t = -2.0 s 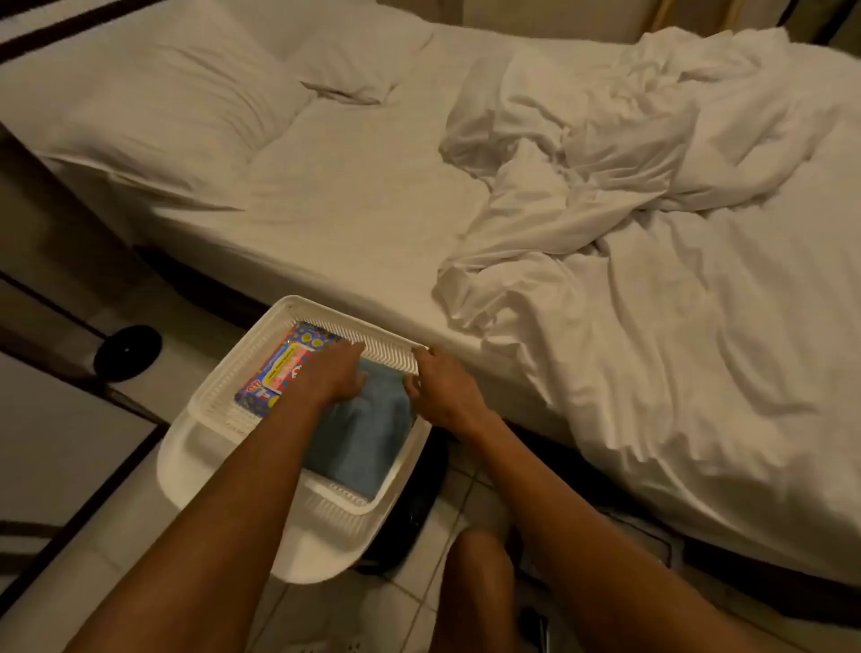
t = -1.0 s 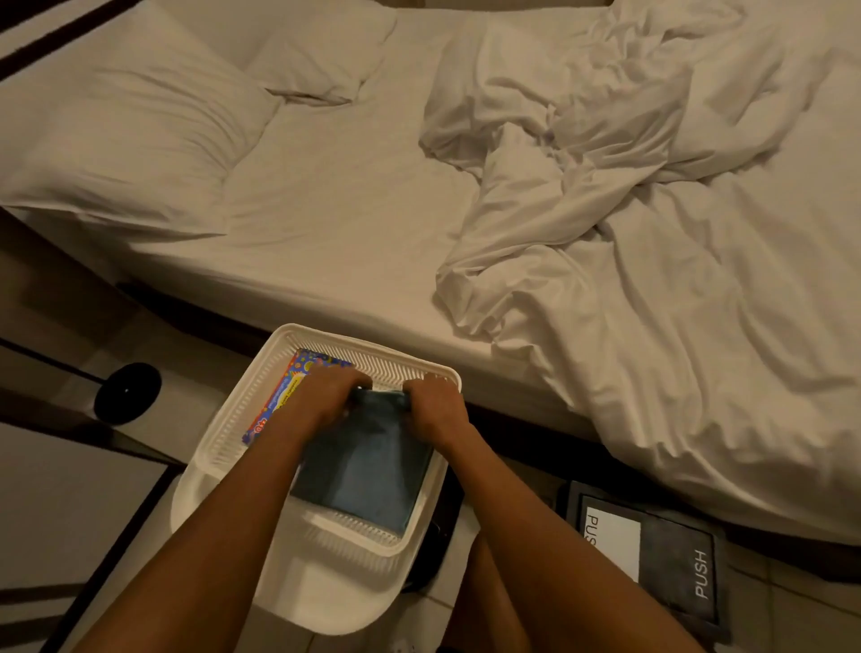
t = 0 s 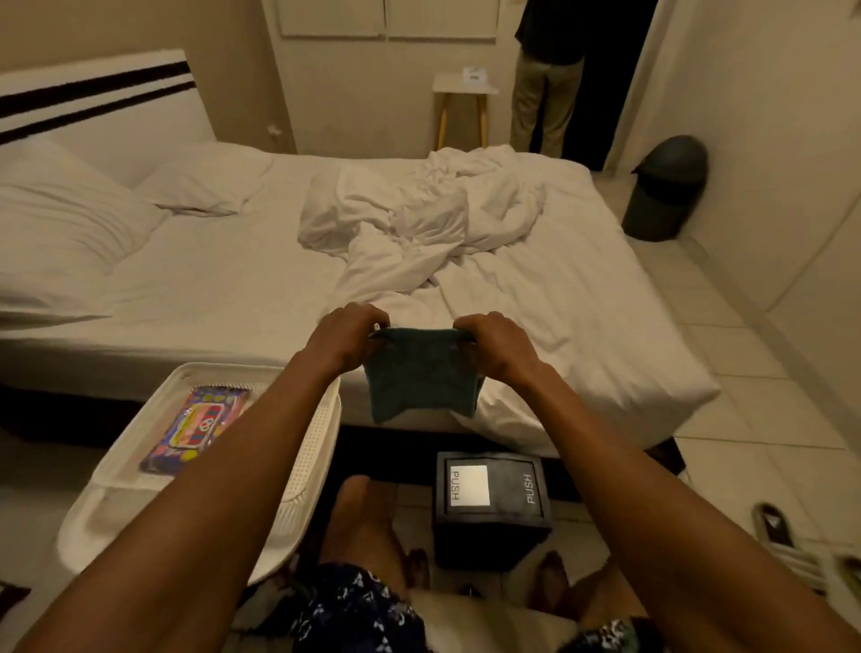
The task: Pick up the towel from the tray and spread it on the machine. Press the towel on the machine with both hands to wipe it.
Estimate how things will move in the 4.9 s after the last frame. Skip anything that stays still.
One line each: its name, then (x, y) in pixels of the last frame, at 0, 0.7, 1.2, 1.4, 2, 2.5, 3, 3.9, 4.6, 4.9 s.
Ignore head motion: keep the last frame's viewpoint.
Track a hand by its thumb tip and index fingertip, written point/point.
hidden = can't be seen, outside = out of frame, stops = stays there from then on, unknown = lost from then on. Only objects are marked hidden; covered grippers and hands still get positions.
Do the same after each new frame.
blue folded towel: (422, 372) (511, 507) (511, 505) (514, 497) (513, 492) (520, 508) (522, 496) (516, 499) (527, 503) (519, 493)
left hand: (390, 342)/(387, 333) (470, 480)/(471, 469) (471, 464)/(473, 458) (479, 452)/(480, 447) (456, 483)/(449, 455) (469, 485)/(460, 457) stops
right hand: (457, 343)/(454, 344) (548, 485)/(538, 479) (536, 466)/(531, 462) (541, 460)/(540, 458) (469, 486)/(480, 456) (492, 504)/(504, 477) (502, 481)/(513, 455) (487, 497)/(500, 470) (511, 488)/(532, 467) (489, 497)/(496, 464)

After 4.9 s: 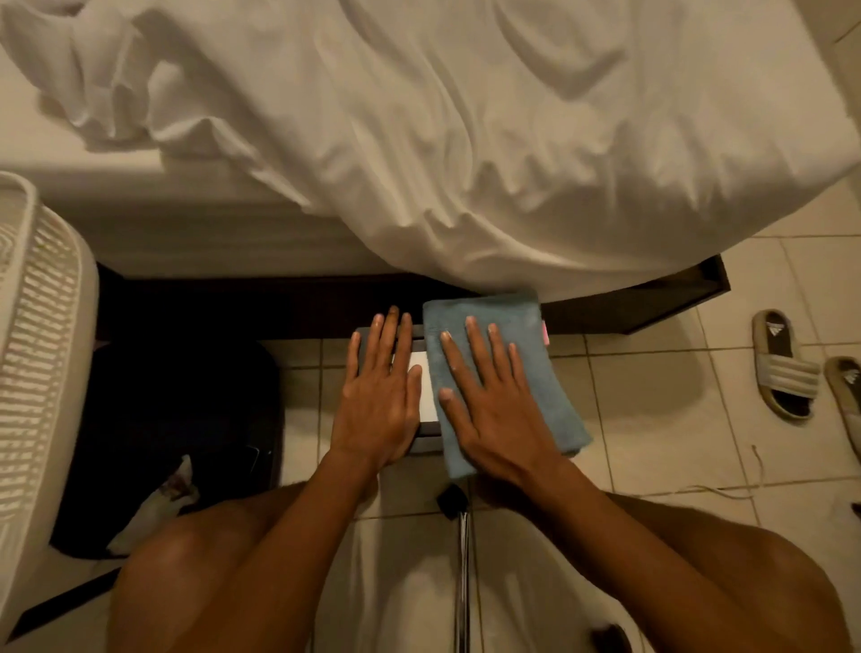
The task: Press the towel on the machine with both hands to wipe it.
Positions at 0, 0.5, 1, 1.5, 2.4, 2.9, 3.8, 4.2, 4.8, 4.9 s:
blue folded towel: (499, 381) (498, 373) (501, 389) (508, 408) (512, 395) (510, 394) (513, 399) (513, 401) (504, 371) (502, 378)
left hand: (413, 366)/(400, 318) (407, 374)/(390, 323) (423, 367)/(406, 318) (422, 368)/(407, 318) (423, 367)/(411, 317) (425, 367)/(415, 317) (427, 367)/(417, 317) (427, 368)/(416, 318) (408, 371)/(399, 319) (403, 366)/(392, 317)
right hand: (448, 389)/(457, 332) (454, 352)/(476, 303) (462, 377)/(497, 331) (471, 394)/(507, 349) (477, 390)/(517, 344) (474, 390)/(513, 344) (484, 392)/(517, 347) (478, 395)/(514, 353) (475, 349)/(502, 302) (464, 364)/(493, 314)

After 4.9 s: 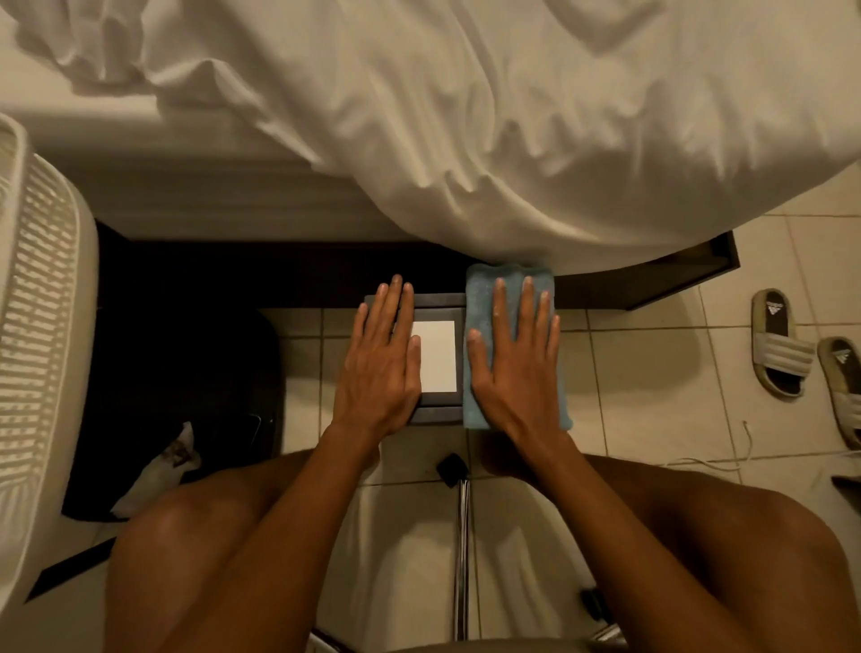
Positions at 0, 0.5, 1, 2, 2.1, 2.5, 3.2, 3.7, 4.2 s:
blue folded towel: (514, 349) (499, 335) (492, 344) (517, 347) (517, 352) (511, 361) (509, 368) (508, 361) (511, 356)
left hand: (414, 335)/(403, 284) (408, 339)/(397, 288) (391, 328)/(371, 284) (428, 337)/(413, 284) (427, 337)/(412, 284) (429, 332)/(413, 283) (407, 328)/(406, 283) (403, 323)/(399, 278) (410, 324)/(403, 276)
right hand: (476, 334)/(507, 284) (439, 316)/(457, 266) (431, 328)/(443, 277) (476, 330)/(508, 280) (485, 322)/(526, 282) (465, 362)/(490, 306) (471, 343)/(499, 297) (459, 348)/(489, 292) (467, 332)/(493, 283)

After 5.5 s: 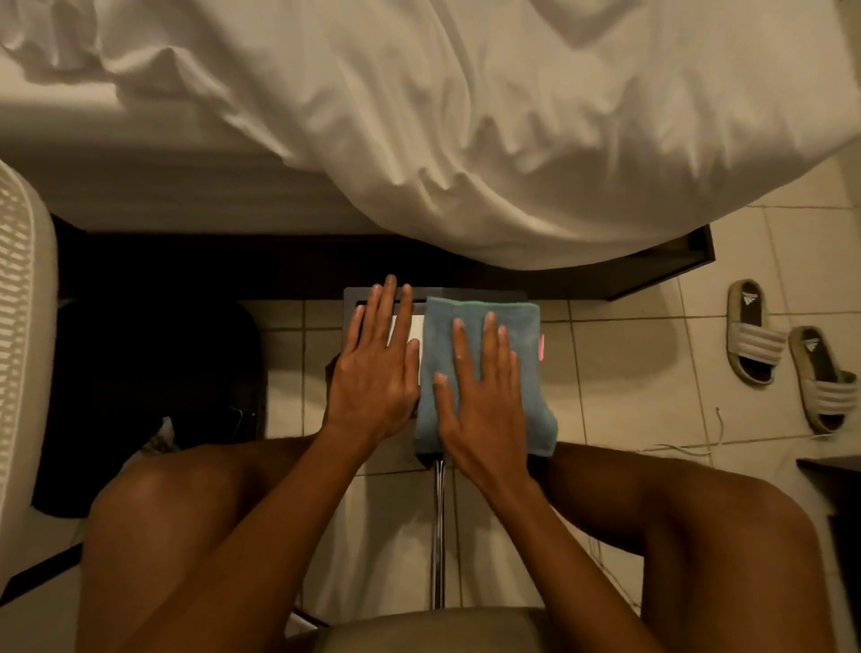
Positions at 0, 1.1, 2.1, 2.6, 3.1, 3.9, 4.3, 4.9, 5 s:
blue folded towel: (484, 377) (498, 350) (493, 329) (493, 344) (501, 366) (498, 363) (495, 353) stops
right hand: (442, 377)/(469, 326) (472, 323)/(497, 279) (462, 300)/(486, 261) (451, 333)/(472, 285) (468, 345)/(499, 302) (457, 354)/(482, 308) (452, 340)/(476, 292) (472, 325)/(496, 278) (471, 315)/(494, 269)

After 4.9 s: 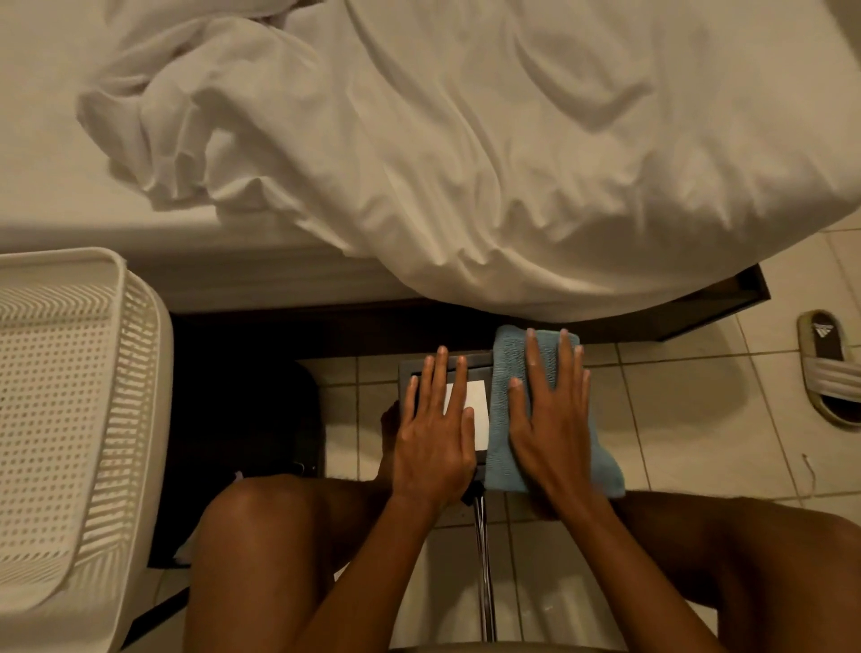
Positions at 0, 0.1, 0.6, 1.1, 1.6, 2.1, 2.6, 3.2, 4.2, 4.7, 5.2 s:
blue folded towel: (546, 412) (547, 411) (543, 430) (545, 408) (543, 418) (544, 417) (544, 413) (537, 411) (550, 413) (547, 416) (549, 402)
left hand: (467, 407)/(455, 360) (467, 407)/(456, 359) (469, 406)/(455, 358) (468, 405)/(454, 357) (467, 406)/(453, 359) (458, 404)/(441, 357) stops
right hand: (516, 382)/(535, 336) (513, 373)/(533, 328) (494, 410)/(522, 364) (506, 372)/(532, 327) (494, 410)/(514, 359) (516, 377)/(549, 336) (494, 379)/(513, 329) (483, 402)/(483, 346) (503, 386)/(523, 334) (509, 398)/(535, 350) (506, 383)/(528, 335)

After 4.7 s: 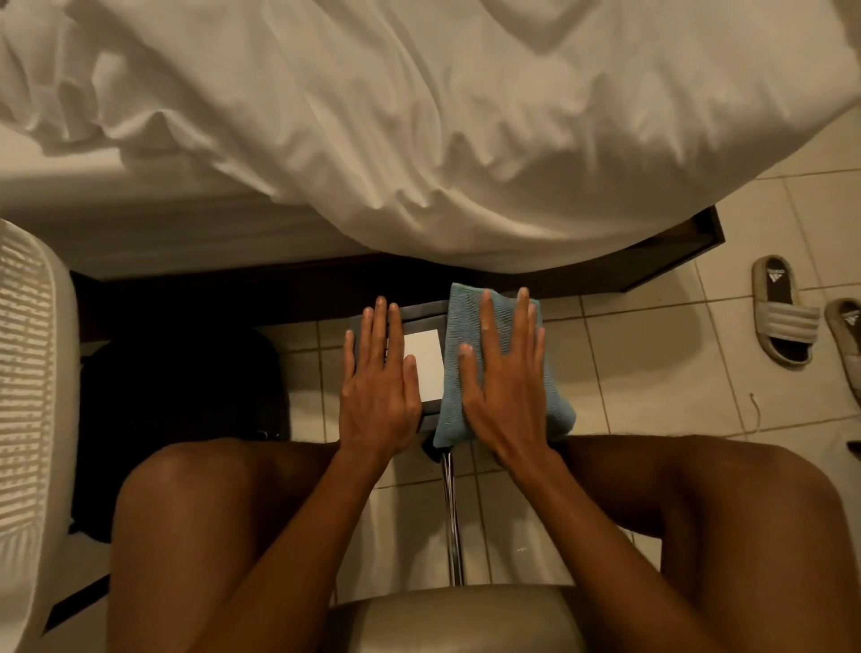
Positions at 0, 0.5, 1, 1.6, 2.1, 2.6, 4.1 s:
blue folded towel: (500, 366) (503, 352) (504, 384) (505, 377) (496, 355) (489, 373) (499, 366)
left hand: (407, 357)/(387, 311) (408, 356)/(388, 309) (411, 360)/(392, 312) (411, 359)/(392, 312) (409, 352)/(392, 306) (390, 355)/(376, 308) (408, 366)/(392, 316)
right hand: (462, 351)/(488, 300) (460, 335)/(481, 285) (460, 380)/(489, 334) (477, 382)/(505, 340) (460, 341)/(482, 296) (450, 359)/(469, 310) (457, 359)/(478, 309)

